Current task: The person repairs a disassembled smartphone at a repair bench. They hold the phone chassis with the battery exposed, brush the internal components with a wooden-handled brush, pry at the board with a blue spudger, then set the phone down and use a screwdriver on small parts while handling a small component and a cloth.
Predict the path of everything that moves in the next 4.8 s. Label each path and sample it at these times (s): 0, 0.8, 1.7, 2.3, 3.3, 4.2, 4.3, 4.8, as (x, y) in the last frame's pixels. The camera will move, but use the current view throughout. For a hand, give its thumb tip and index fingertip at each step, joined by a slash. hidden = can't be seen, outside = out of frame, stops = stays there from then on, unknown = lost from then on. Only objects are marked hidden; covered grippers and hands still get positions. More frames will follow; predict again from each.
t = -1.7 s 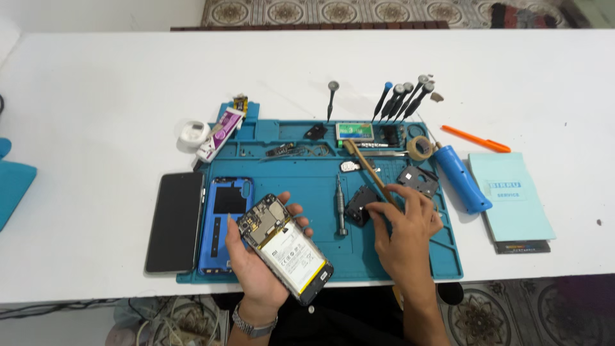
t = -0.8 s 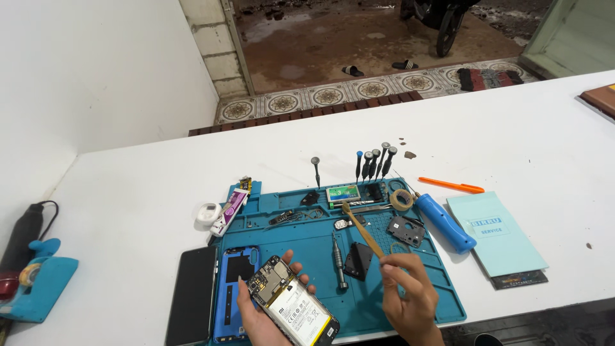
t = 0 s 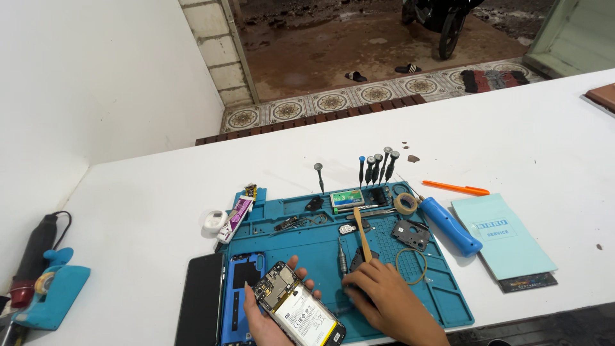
phone chassis with exposed battery: (298, 309) (293, 312) (301, 313) (301, 314) (338, 325) stops
blue spudger: hidden (342, 298) (370, 280) (412, 289) (400, 262) (388, 268) (387, 268) (378, 267)
left hand: (244, 286)/(291, 261) (232, 295)/(280, 260) (255, 284)/(287, 258) (255, 284)/(289, 258) (300, 272)/(356, 278) (297, 274)/(351, 269) stops
right hand: (352, 298)/(347, 285) (346, 310)/(341, 287) (377, 272)/(385, 255) (382, 272)/(378, 258) (376, 263)/(367, 256) (365, 273)/(356, 278) stops

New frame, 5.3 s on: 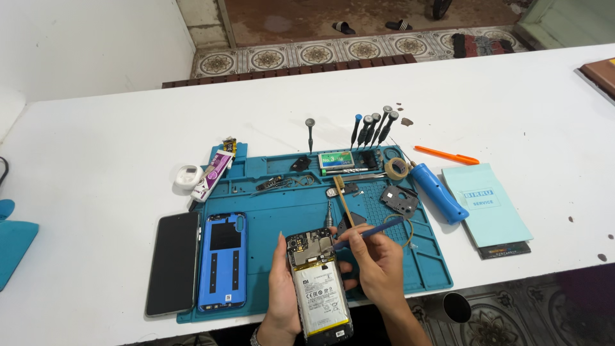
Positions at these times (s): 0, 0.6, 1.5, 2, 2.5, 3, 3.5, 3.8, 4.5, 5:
blue spudger: (368, 234) (371, 240) (358, 236) (354, 234) (355, 235) (360, 237) (363, 236) (364, 237) (360, 239) (363, 234)
right hand: (354, 235)/(342, 239) (350, 245)/(345, 243) (341, 241)/(332, 245) (342, 236)/(333, 240) (343, 239)/(336, 242) (349, 240)/(342, 241) (351, 239)/(344, 242) (353, 239)/(345, 242) (347, 242)/(340, 244) (347, 239)/(340, 237)

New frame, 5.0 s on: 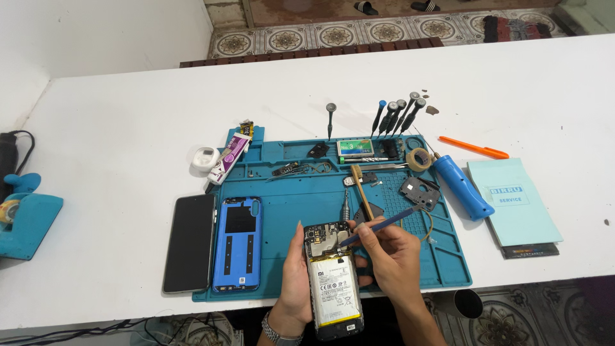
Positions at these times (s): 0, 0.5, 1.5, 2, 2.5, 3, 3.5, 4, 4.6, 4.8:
phone chassis with exposed battery: (333, 280) (333, 280) (329, 275) (327, 276) (327, 276) (326, 277) (323, 271) stops
blue spudger: (380, 226) (378, 231) (351, 262) (365, 277) (363, 280) stops
left hand: (297, 227)/(351, 229) (297, 227)/(351, 228) (291, 225)/(340, 221) (293, 224)/(343, 223) (292, 224)/(341, 220) (290, 226)/(340, 222) (280, 227)/(328, 215) stops
right hand: (363, 230)/(355, 227) (360, 235)/(353, 236) (328, 249)/(334, 245) (330, 253)/(332, 245) (325, 263)/(327, 246) (323, 266)/(325, 250) (327, 251)/(329, 239) (329, 248)/(333, 241) stops

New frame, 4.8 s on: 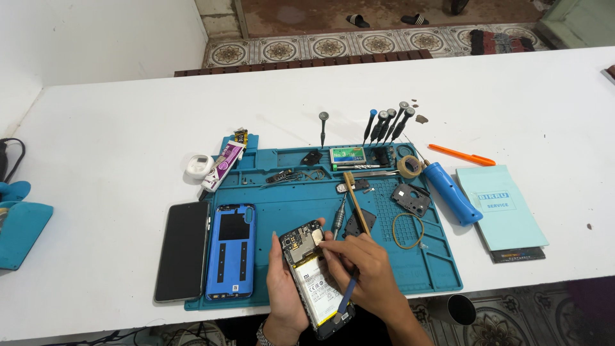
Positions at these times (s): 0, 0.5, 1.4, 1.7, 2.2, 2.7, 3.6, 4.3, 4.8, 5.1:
blue spudger: (352, 284) (348, 279) (347, 280) (347, 284) (347, 286) (346, 285) (347, 285) (347, 287) (348, 285) (377, 256)
right hand: (326, 257)/(324, 244) (321, 256)/(326, 247) (323, 258)/(325, 248) (317, 264)/(313, 250) (315, 266)/(313, 249) (315, 269)/(319, 250) (315, 268)/(319, 249) (315, 268)/(313, 251) (317, 267)/(321, 249) (354, 226)/(359, 221)

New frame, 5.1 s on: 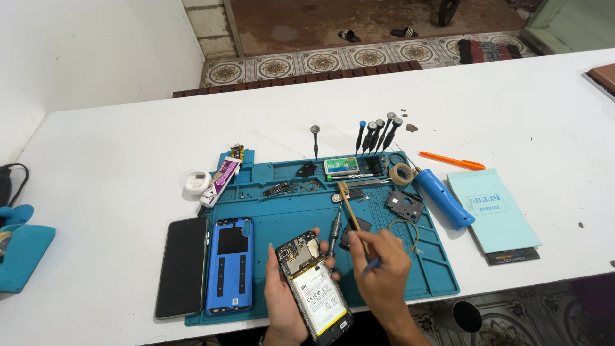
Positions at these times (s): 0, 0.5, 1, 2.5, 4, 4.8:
phone chassis with exposed battery: (313, 287) (313, 288) (312, 288) (313, 287) (303, 278) (295, 277)
wooden-handled brush: (355, 221) (357, 217) (354, 220) (357, 214) (351, 226) (335, 225)
blue spudger: (374, 263) (348, 251) (347, 253) (368, 256) (372, 265) (372, 273)
silver precision screwdriver: (334, 230) (328, 227) (328, 227) (316, 222) (319, 227) (319, 227)
left hand: (270, 246)/(318, 231) (269, 247)/(316, 231) (268, 248)/(316, 231) (268, 246)/(316, 230) (312, 291)/(312, 247) (253, 252)/(297, 237)
right hand: (350, 235)/(354, 229) (344, 247)/(346, 221) (341, 249)/(340, 240) (359, 237)/(362, 216) (357, 239)/(357, 240) (350, 243)/(350, 232)

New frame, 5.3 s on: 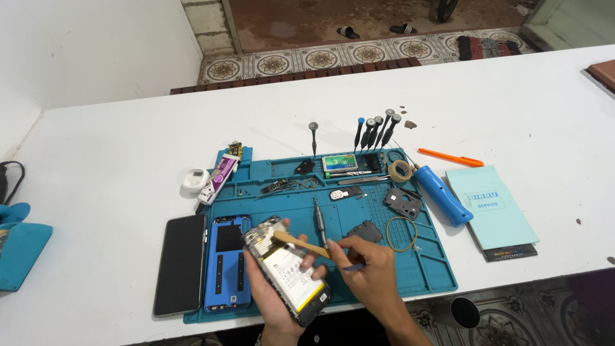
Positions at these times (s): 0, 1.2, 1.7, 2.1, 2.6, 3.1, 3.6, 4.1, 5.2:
wooden-handled brush: (312, 249) (304, 260) (312, 244) (316, 243) (308, 260) (313, 250) (315, 255) stops
blue spudger: (358, 267) (349, 276) (355, 262) (356, 265) (356, 279) (359, 271) (366, 274) (363, 279) (359, 277)
left hand: (246, 253)/(286, 226) (238, 253)/(284, 221) (240, 256)/(282, 221) (243, 257)/(285, 224) (244, 254)/(292, 221) (241, 263)/(270, 225) (242, 266)/(266, 225) (240, 262)/(270, 223) (242, 263)/(272, 224)
right hand: (331, 244)/(335, 247) (318, 266)/(326, 269) (326, 253)/(333, 258) (330, 251)/(336, 256) (324, 266)/(332, 270) (328, 256)/(334, 259) (329, 259)/(338, 261) (324, 264)/(341, 268) (326, 261)/(340, 267)

